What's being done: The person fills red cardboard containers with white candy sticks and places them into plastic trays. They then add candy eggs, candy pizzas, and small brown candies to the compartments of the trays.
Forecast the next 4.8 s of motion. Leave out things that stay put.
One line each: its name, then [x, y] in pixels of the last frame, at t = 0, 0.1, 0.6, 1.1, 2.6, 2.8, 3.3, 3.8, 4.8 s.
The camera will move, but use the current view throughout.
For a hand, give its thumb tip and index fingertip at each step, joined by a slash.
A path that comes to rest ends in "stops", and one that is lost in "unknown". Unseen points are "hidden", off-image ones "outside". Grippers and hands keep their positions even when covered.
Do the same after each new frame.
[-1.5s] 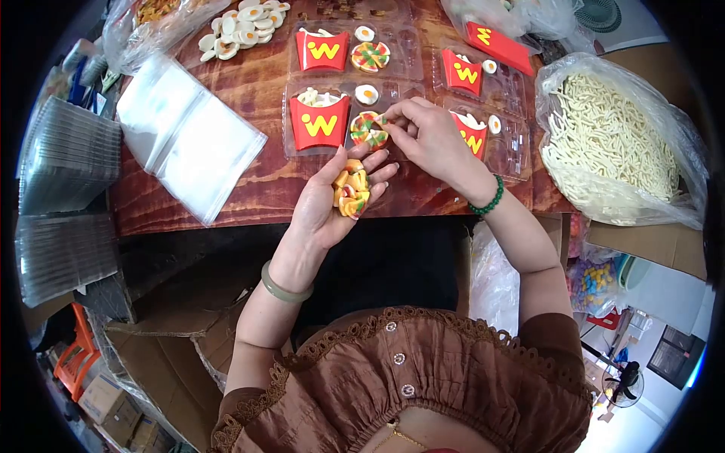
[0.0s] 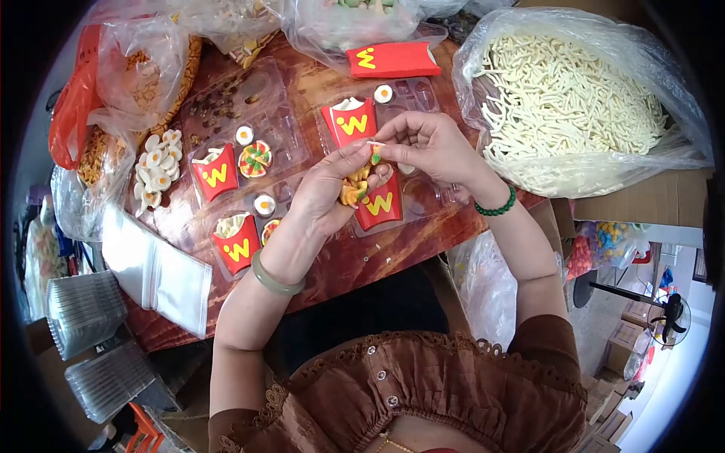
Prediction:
handful of candy pizza slices: [355, 187] [357, 184] [350, 164] [359, 162] [333, 153] [347, 155] [333, 152] [342, 148] [332, 146]
candy pizza slice: [375, 154] [377, 151] [394, 113] hidden hidden hidden hidden hidden hidden
left hand: [361, 144]/[378, 144] [364, 142]/[380, 141] [355, 129]/[366, 128] [363, 126]/[377, 129] [313, 127]/[344, 114] [329, 126]/[362, 119] [319, 126]/[346, 118] [330, 120]/[358, 108] [320, 121]/[347, 113]
right hand: [384, 149]/[377, 143] [387, 147]/[380, 141] [397, 109]/[398, 106] [383, 128]/[375, 121] [385, 124]/[382, 113] [375, 135]/[370, 127] [389, 123]/[393, 120] [369, 163]/[364, 148] [414, 132]/[410, 126]

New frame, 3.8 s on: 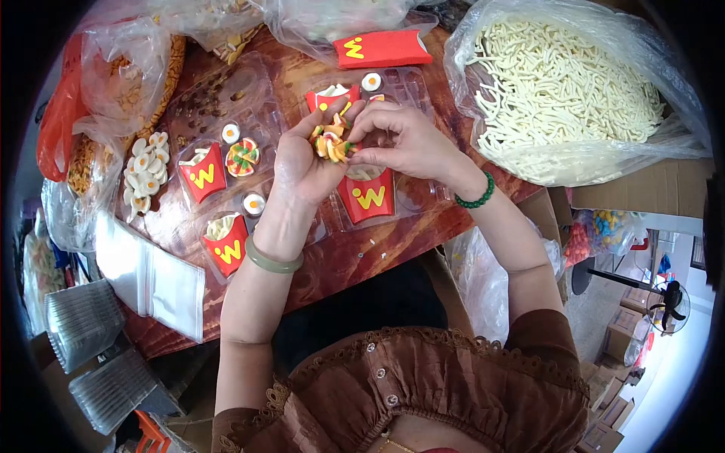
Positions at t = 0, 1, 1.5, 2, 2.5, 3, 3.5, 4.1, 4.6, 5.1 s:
handful of candy pizza slices: [331, 142] [320, 140] [354, 155] [328, 140] [335, 142] [339, 143] [333, 141] [351, 139] [364, 141] [340, 140]
left hand: [317, 113]/[346, 100] [307, 115]/[335, 105] [356, 113]/[371, 114] [323, 110]/[337, 104] [328, 109]/[351, 102] [337, 110]/[363, 108] [329, 112]/[352, 107] [344, 107]/[365, 103] [370, 108]/[380, 105] [338, 109]/[355, 104]
right hand: [360, 156]/[354, 142] [405, 122]/[401, 116] [385, 125]/[385, 116] [391, 123]/[386, 113] [382, 110]/[380, 103] [404, 107]/[402, 98] [403, 113]/[398, 106] [382, 117]/[379, 111] [390, 95]/[388, 93] [395, 97]/[397, 90]

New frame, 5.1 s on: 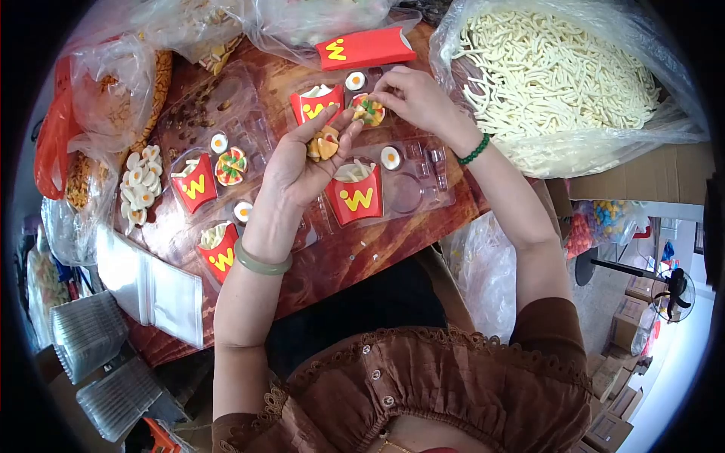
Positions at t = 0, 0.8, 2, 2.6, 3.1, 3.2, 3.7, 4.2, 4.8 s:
handful of candy pizza slices: [323, 144] [372, 222] [373, 255] [368, 260] [363, 251] [363, 251] [369, 242] [367, 242] [360, 246]
candy pizza slice: hidden [383, 221] [401, 193] [399, 191] [398, 188] [398, 188] [398, 188] [398, 188] hidden
candy pizza slice: hidden hidden hidden hidden hidden hidden [380, 249] [398, 230] [387, 191]
left hand: [319, 114]/[337, 107] [356, 190]/[386, 182] [370, 224]/[388, 214] [367, 233]/[382, 221] [359, 225]/[371, 205] [361, 225]/[370, 204] [359, 216]/[383, 199] [389, 236]/[390, 219] [358, 219]/[375, 205]
right hand: [378, 97]/[380, 89] [399, 208]/[395, 199] [413, 197]/[409, 189] [385, 214]/[388, 204] [407, 200]/[401, 186] [402, 196]/[397, 184] [392, 256]/[386, 244] [411, 232]/[401, 221] [397, 195]/[391, 186]

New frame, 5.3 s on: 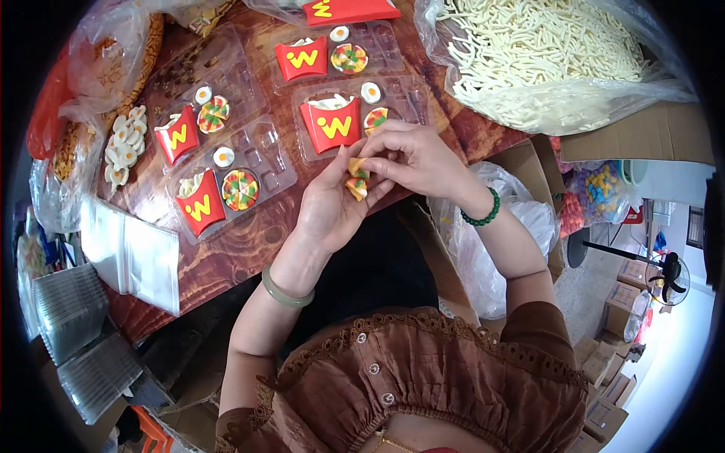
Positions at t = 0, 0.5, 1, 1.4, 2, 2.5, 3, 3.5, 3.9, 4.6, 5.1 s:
handful of candy pizza slices: [357, 185] [356, 187] [370, 184] [361, 176] [369, 170] [365, 160] [360, 152] [363, 153] [364, 152] [131, 145] hidden
left hand: [339, 147]/[369, 137] [354, 156]/[374, 152] [357, 143]/[388, 135] [357, 146]/[382, 141] [358, 142]/[386, 136] [368, 151]/[387, 145] [350, 146]/[367, 141] [352, 148]/[369, 141] [354, 145]/[368, 140] [124, 152]/[135, 142] [71, 125]/[73, 119]
right hand: [370, 169]/[366, 160] [389, 129]/[393, 122] [390, 174]/[385, 161] [395, 122]/[391, 117] [391, 179]/[386, 162] [392, 160]/[384, 150] [395, 113]/[403, 109] [389, 112]/[398, 110] [389, 117]/[401, 115] [391, 117]/[382, 105] [356, 137]/[349, 128]

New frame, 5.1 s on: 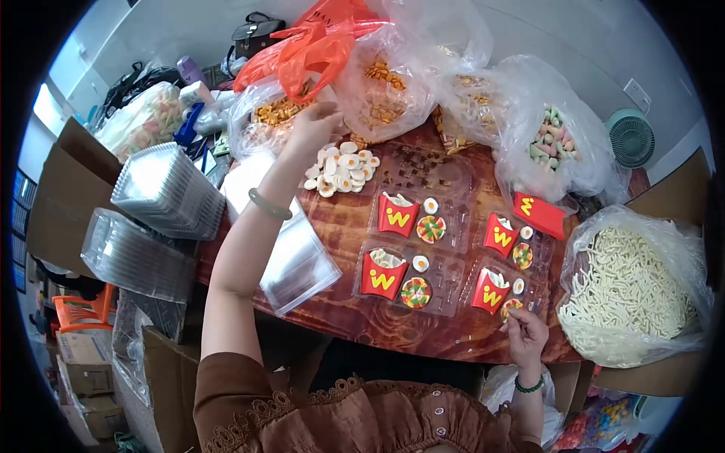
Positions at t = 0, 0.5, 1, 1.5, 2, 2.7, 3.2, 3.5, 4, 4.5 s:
handful of small orange-brown candies: hidden hidden hidden hidden [408, 226] [419, 255] [415, 256] [416, 259] [426, 287] [412, 317]
small orange-brown burger candy: hidden hidden hidden hidden hidden [460, 221] [444, 203] stops
left hand: [339, 116]/[339, 110] [408, 94]/[411, 90] [379, 47]/[381, 46] [373, 75]/[378, 71] [411, 211]/[428, 211] [430, 231]/[440, 233] [416, 232]/[437, 234] [417, 233]/[436, 241] [435, 256]/[443, 275] [416, 299]/[432, 302]
right hand: [509, 320]/[510, 313] [516, 313]/[517, 306] [523, 314]/[523, 307] [507, 330]/[508, 321] [466, 247]/[463, 234] [458, 224]/[464, 223] [447, 205]/[449, 201] [431, 247]/[426, 235] [439, 283]/[432, 275] [438, 266]/[445, 260]

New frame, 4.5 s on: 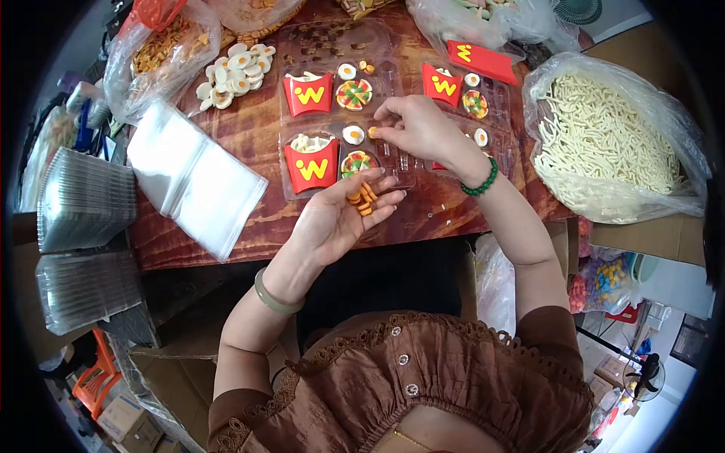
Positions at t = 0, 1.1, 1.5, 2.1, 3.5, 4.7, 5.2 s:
handful of small orange-brown candies: [362, 198] [463, 140] [471, 125] hidden hidden hidden hidden
small orange-brown burger candy: hidden hidden hidden [517, 117] [497, 131] stops
left hand: [358, 173]/[381, 171] [474, 119]/[484, 124] [471, 104]/[486, 113] [503, 111]/[508, 115] outside outside outside
right hand: [374, 130]/[381, 121] [496, 87]/[498, 85] [490, 83]/[492, 82] [518, 122]/[521, 121] [503, 141]/[504, 138] [515, 153]/[515, 146] [512, 154]/[512, 147]

